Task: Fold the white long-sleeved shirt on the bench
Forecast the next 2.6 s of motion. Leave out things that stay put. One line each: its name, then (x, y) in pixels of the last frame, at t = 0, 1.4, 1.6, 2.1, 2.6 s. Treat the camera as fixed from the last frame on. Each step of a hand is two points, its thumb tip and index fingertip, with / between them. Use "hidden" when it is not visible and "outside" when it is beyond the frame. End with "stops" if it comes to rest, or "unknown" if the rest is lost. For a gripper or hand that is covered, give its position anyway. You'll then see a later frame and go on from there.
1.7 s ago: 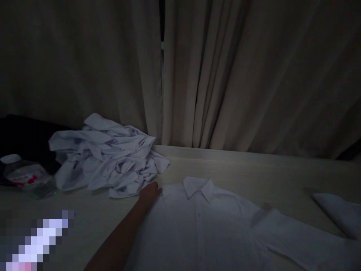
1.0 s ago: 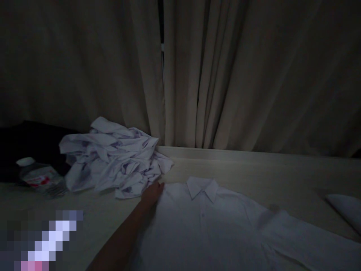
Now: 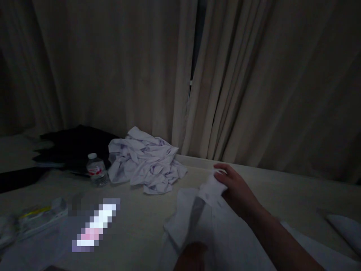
white long-sleeved shirt: (220, 237) (197, 235) stops
right hand: (216, 173)/(216, 169) (200, 219)/(204, 209) (200, 220)/(204, 209) (213, 219)/(216, 208) (222, 225)/(225, 213)

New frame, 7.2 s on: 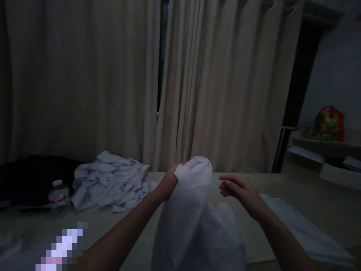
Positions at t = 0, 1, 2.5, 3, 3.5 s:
white long-sleeved shirt: (191, 222) (166, 212) (179, 220) (172, 218) (164, 242)
right hand: (221, 183)/(215, 180) (218, 139)/(221, 147) unknown

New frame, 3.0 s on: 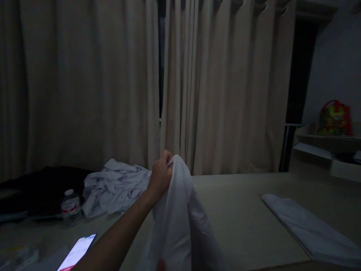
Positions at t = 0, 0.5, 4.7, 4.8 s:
white long-sleeved shirt: (180, 222) (179, 246) (181, 231) (182, 226)
left hand: (173, 163)/(171, 164) (191, 193)/(189, 195) (212, 250)/(209, 228) (215, 250)/(210, 228)

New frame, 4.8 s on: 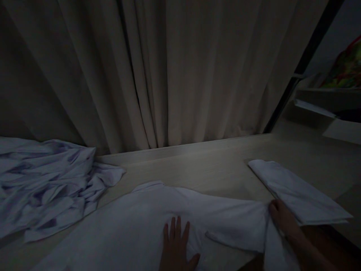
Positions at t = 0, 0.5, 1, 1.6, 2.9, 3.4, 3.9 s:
white long-sleeved shirt: (147, 233) (148, 223) (149, 222) (150, 222) (151, 223) (141, 231) (145, 234)
left hand: (197, 256)/(190, 224) (200, 231)/(194, 211) (199, 223)/(195, 210) (202, 230)/(204, 219) (208, 236)/(208, 218) unknown
right hand: (269, 203)/(268, 207) (231, 180)/(231, 180) unknown

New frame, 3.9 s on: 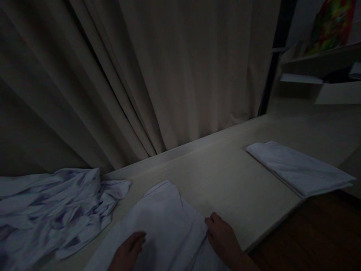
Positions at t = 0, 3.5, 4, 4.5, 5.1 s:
white long-sleeved shirt: (158, 235) (165, 230) (174, 219) (169, 216) (168, 218)
right hand: (214, 231)/(206, 225) (219, 211)/(221, 216) (222, 213)/(222, 215) (223, 215)/(222, 218) (224, 217)/(225, 222)

